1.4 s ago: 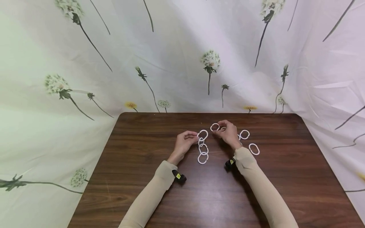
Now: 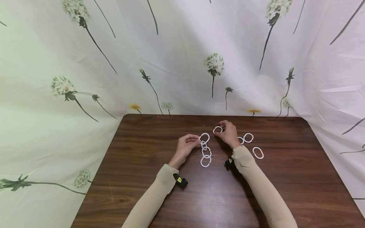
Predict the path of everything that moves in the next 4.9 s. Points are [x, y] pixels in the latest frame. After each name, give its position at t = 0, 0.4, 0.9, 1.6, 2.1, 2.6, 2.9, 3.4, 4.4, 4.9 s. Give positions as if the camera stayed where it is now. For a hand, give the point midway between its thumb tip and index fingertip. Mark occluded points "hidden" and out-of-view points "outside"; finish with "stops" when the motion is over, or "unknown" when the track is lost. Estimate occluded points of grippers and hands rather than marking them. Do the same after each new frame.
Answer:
white plastic ring: [218, 130] [218, 130] [218, 130] [218, 131] [217, 131] [214, 134] [212, 135] [211, 135] [211, 136] [213, 133]
right hand: [209, 128] [210, 128] [210, 129] [211, 128] [210, 128] [209, 131] [207, 133] [205, 133] [204, 134] [207, 133]

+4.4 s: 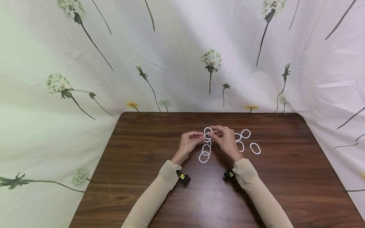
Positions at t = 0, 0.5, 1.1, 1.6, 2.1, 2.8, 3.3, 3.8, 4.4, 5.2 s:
left hand: [197, 136] [196, 137] [193, 136] [192, 136] [193, 133] [197, 133] [193, 132] stops
right hand: [202, 131] [205, 130] [205, 129] [204, 130] [204, 131] [204, 132] [215, 131] [227, 138] [234, 144] [232, 145]

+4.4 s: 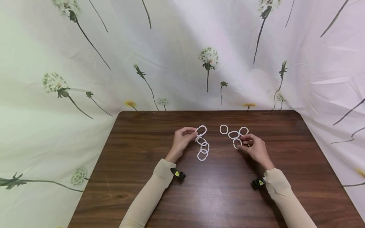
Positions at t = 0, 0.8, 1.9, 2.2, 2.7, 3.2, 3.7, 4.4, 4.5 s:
white plastic ring: [237, 144] [238, 143] [238, 142] [238, 142] [235, 140] [230, 137] [225, 134] [216, 129] [215, 128]
right hand: [232, 142] [230, 143] [229, 143] [228, 141] [229, 140] [227, 138] [221, 134] [213, 130] [212, 130]

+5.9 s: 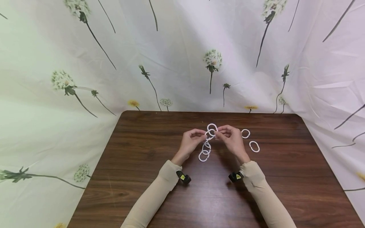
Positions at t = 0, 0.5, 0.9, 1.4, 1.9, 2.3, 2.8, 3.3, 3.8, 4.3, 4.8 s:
white plastic ring: [212, 130] [211, 130] [212, 127] [214, 125] [214, 124] [212, 125] [211, 126] [209, 129] [206, 129] stops
left hand: [199, 134] [200, 135] [200, 136] [200, 137] [198, 130] [200, 129] [200, 129] [197, 130] [194, 131] stops
right hand: [209, 132] [207, 132] [208, 130] [210, 128] [210, 127] [208, 128] [205, 129] [218, 132] [238, 137] [250, 143] [251, 146]

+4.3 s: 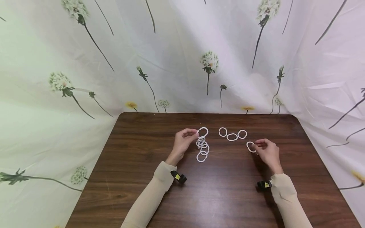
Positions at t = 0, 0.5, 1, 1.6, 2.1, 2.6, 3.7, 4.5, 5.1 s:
white plastic ring: [252, 147] [251, 147] [249, 149] [250, 153] [250, 151] [246, 142] [226, 128] [217, 126] [211, 127]
right hand: [247, 143] [248, 146] [247, 146] [243, 149] [246, 148] [240, 142] [222, 129] [213, 126] [207, 126]

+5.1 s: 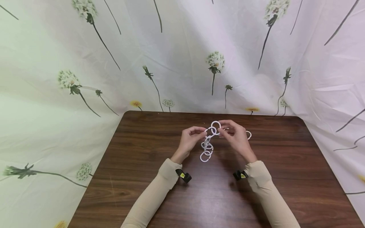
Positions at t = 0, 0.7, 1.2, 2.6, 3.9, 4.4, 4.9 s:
white plastic ring: [216, 127] [213, 130] [214, 130] [209, 129] [213, 125] stops
right hand: [211, 126] [209, 128] [210, 128] [204, 129] [209, 125] stops

